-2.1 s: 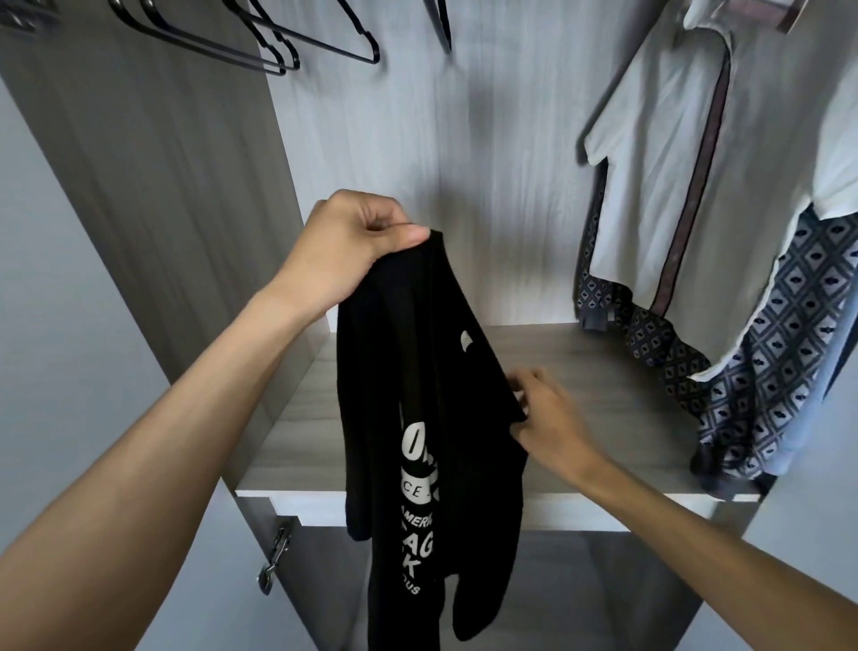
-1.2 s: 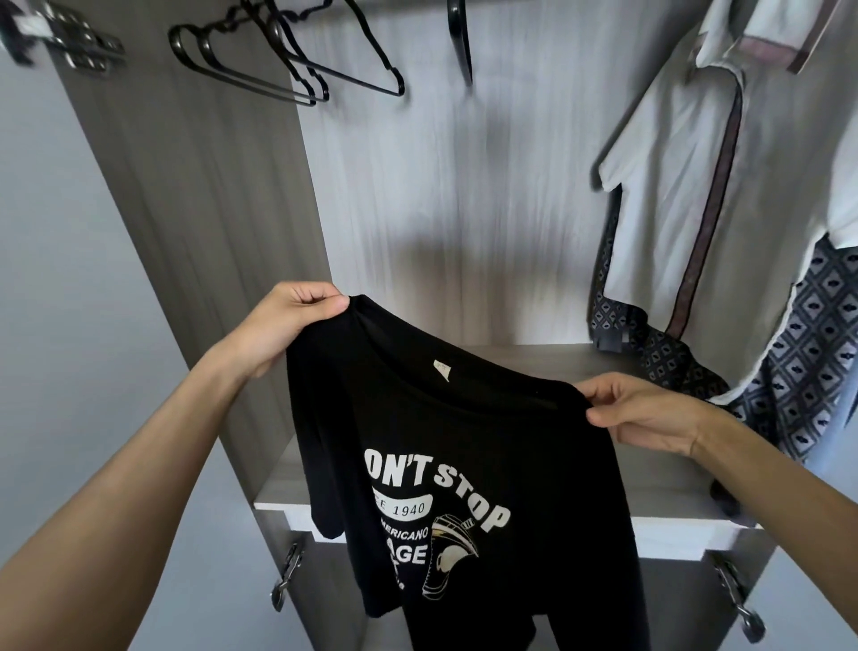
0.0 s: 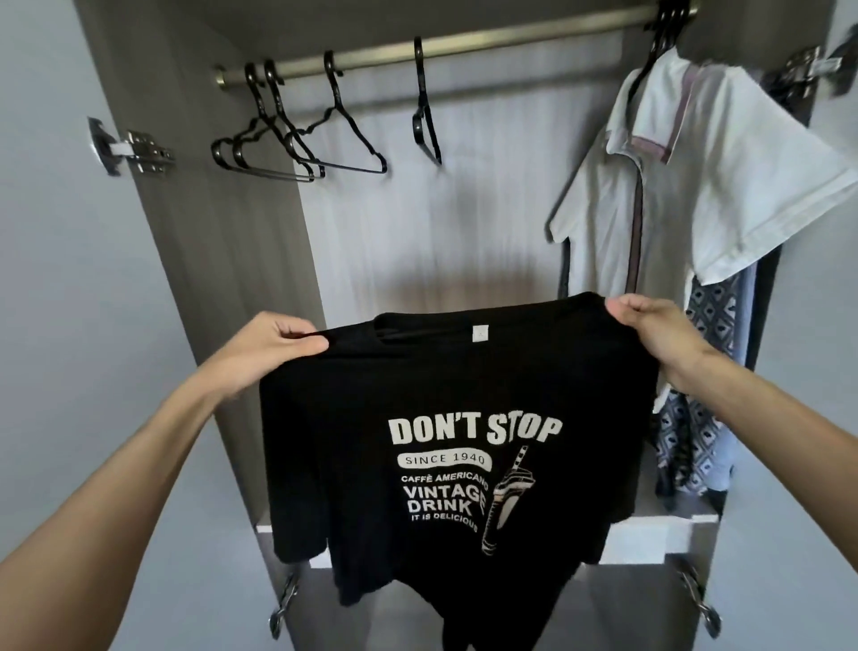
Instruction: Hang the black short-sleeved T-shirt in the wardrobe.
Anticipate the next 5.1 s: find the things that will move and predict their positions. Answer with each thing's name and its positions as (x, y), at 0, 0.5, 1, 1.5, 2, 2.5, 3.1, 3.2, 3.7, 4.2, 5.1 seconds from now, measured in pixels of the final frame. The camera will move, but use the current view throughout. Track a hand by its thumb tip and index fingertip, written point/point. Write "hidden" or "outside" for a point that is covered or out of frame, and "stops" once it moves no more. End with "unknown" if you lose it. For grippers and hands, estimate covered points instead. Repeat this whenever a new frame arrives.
black printed T-shirt: (463, 483) (448, 525) (453, 540) (456, 478) (462, 439) (463, 460) (464, 473) (463, 477) (463, 484) (466, 483) (425, 375)
left hand: (324, 344)/(309, 362) (313, 299)/(304, 310) (317, 345)/(294, 344) (257, 285)/(253, 285) (360, 299)/(346, 305) (387, 380)/(382, 381) (404, 396)/(388, 401) (378, 404)/(367, 413) (329, 403)/(324, 408) (368, 433)/(355, 431) (445, 273)/(442, 275)
right hand: (600, 309)/(594, 322) (615, 331)/(638, 351) (632, 301)/(627, 316) (650, 288)/(653, 284) (561, 308)/(554, 301) (525, 385)/(520, 383) (496, 397)/(500, 396) (476, 398)/(475, 396) (408, 427)/(409, 417) (427, 424)/(430, 416) (495, 280)/(485, 276)

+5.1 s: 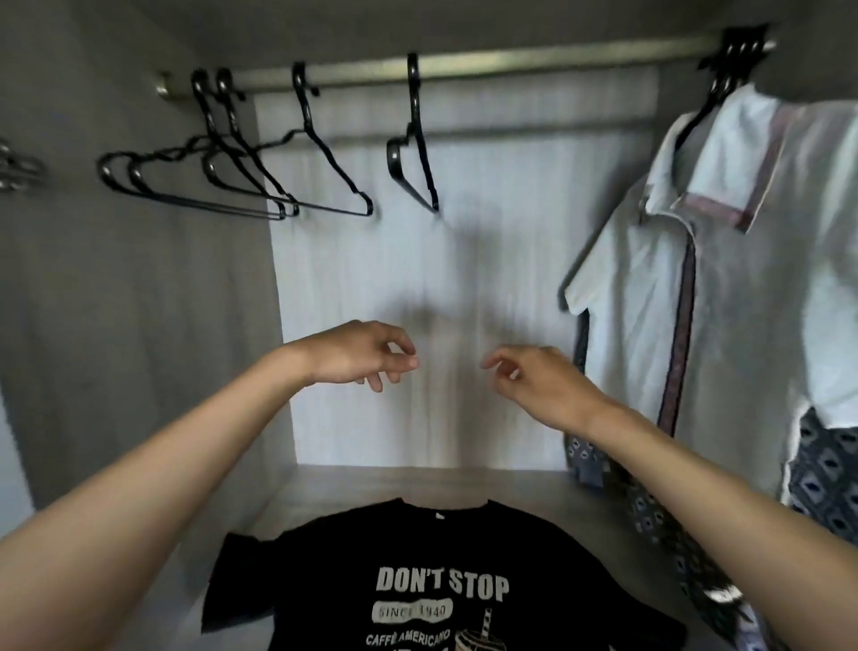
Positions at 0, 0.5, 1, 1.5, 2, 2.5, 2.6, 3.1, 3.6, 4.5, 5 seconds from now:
black printed T-shirt: (440, 597) (440, 597) (440, 597) (440, 597) (440, 597) (426, 593) (428, 595) (435, 584) (436, 566) (425, 526) (421, 510)
black clothes hanger: (413, 150) (413, 150) (393, 122) (431, 339) (435, 474) (539, 485) (536, 495) (514, 505) (504, 469) (407, 450) (399, 444)
left hand: (420, 361)/(416, 361) (334, 286)/(335, 289) (337, 292)/(341, 299) (379, 352)/(377, 330) (385, 463)/(374, 480) (407, 483)/(410, 483) (415, 495)/(415, 499) (405, 493)/(399, 485) (388, 485)/(388, 490) (402, 454)/(402, 452) (402, 432)/(396, 450)
right hand: (493, 374)/(479, 365) (364, 173)/(388, 112) (461, 130)/(439, 127) (529, 360)/(511, 366) (505, 496)/(501, 519) (553, 496)/(546, 512) (551, 511)/(543, 523) (532, 521)/(523, 534) (517, 458)/(519, 475) (408, 462)/(413, 473) (420, 462)/(423, 448)

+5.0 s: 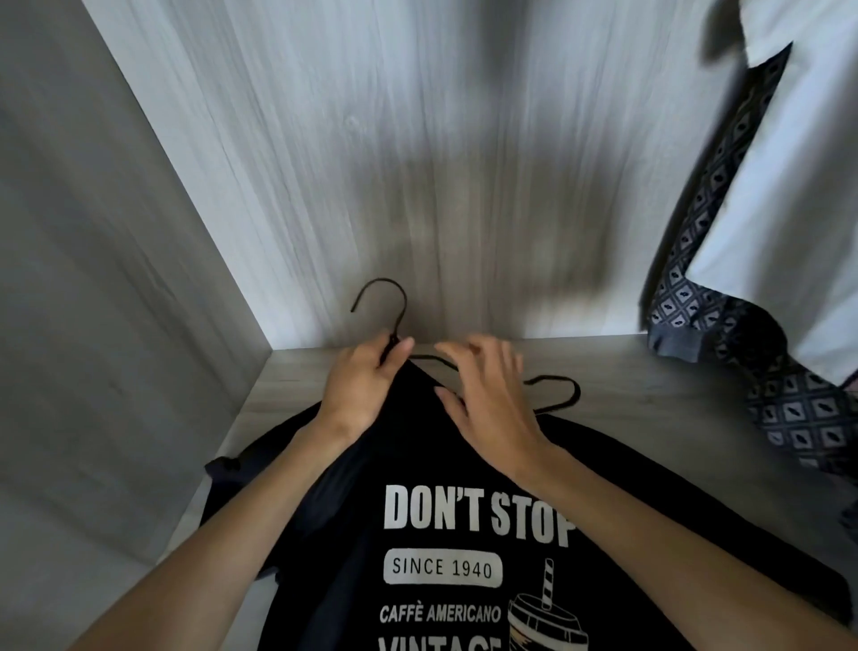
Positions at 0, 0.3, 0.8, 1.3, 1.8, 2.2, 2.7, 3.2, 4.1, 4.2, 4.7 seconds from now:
black printed T-shirt: (463, 557) (467, 562) (464, 558) (465, 555) (458, 563) (453, 566) (435, 587) outside hidden hidden hidden
black clothes hanger: (405, 356) (395, 352) (375, 354) (389, 358) (391, 357) (407, 359) (411, 353) (591, 291) hidden hidden hidden
left hand: (408, 339)/(400, 364) (386, 328)/(385, 359) (370, 330)/(366, 362) (391, 344)/(383, 364) (397, 352)/(394, 367) (416, 354)/(409, 366) (404, 349)/(410, 346) (310, 346)/(313, 351) unknown
right hand: (443, 387)/(445, 362) (510, 411)/(495, 412) (524, 424)/(521, 428) (541, 380)/(521, 375) (518, 413)/(499, 385) (456, 403)/(461, 396) (472, 384)/(486, 373) (734, 372)/(733, 347) unknown

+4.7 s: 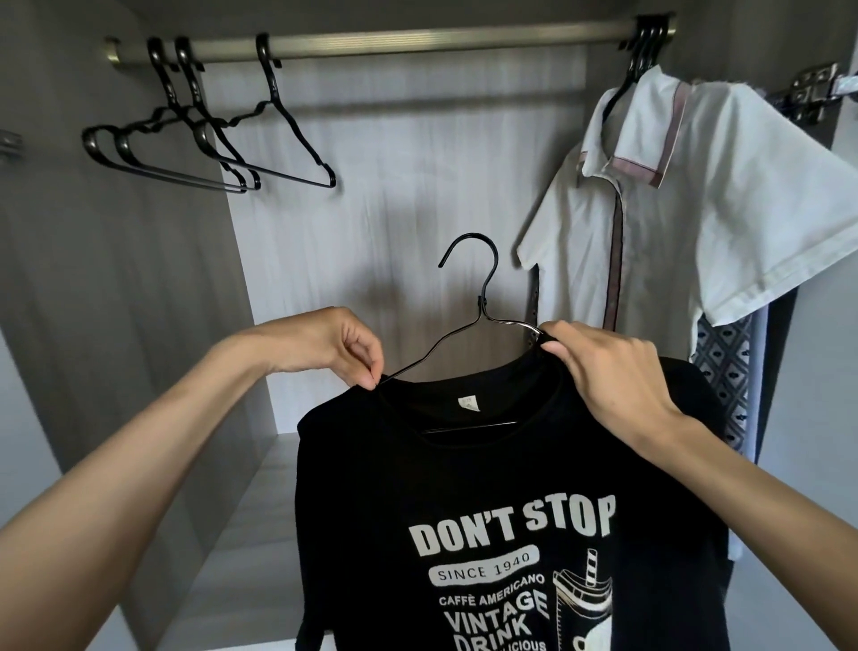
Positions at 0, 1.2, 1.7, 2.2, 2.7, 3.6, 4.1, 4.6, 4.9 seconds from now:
black printed T-shirt: (507, 553) (446, 524) (447, 513) (482, 486) (561, 399) (597, 264) (617, 273) (624, 312) (621, 314)
black clothes hanger: (480, 325) (431, 294) (466, 282) (483, 244) (551, 127) (606, 71) (592, 111) (592, 111) hidden
left hand: (373, 386)/(378, 383) (356, 312)/(343, 328) (378, 294)/(366, 312) (406, 261)/(392, 281) (471, 159)/(466, 184) (580, 152)/(558, 134) (611, 189)/(593, 165) (542, 340)/(535, 332) (532, 372)/(531, 369)
right hand: (548, 341)/(549, 342) (631, 354)/(629, 371) (541, 330)/(565, 336) (628, 301)/(653, 309) (719, 146)/(731, 143) (680, 64)/(674, 69) (656, 127)/(665, 93) (667, 391)/(662, 382) (661, 443)/(671, 419)

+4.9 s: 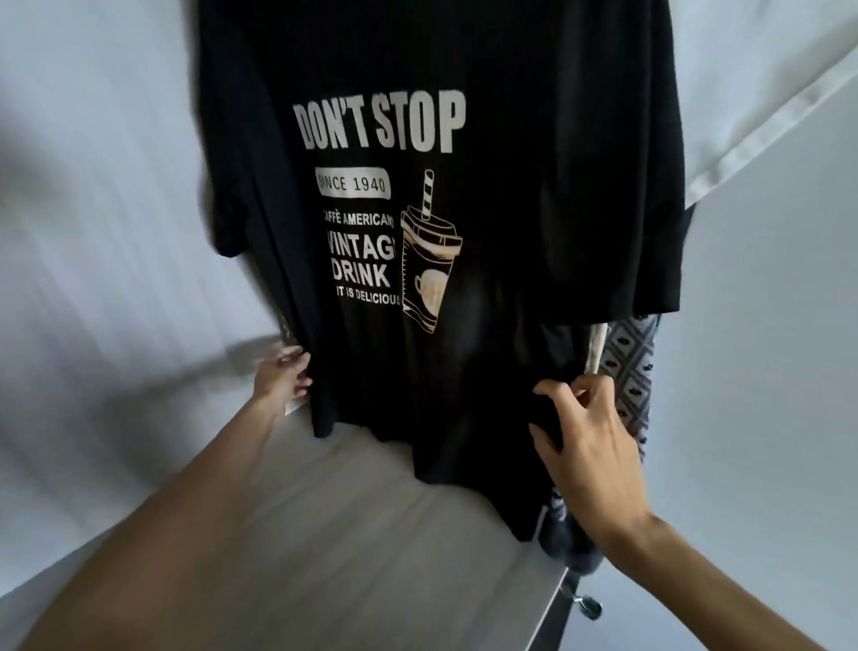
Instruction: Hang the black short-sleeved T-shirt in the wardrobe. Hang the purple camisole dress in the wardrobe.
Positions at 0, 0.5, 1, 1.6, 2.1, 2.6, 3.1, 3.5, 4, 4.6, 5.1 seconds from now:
black printed T-shirt: (416, 248) (419, 276) (413, 286) (601, 278) stops
left hand: (308, 361)/(304, 355) (320, 379)/(307, 373) (320, 378)/(288, 394) (487, 480)/(465, 451) unknown
right hand: (537, 429)/(541, 392) (531, 472)/(531, 455) (570, 538)/(547, 513) (629, 594)/(609, 593) unknown

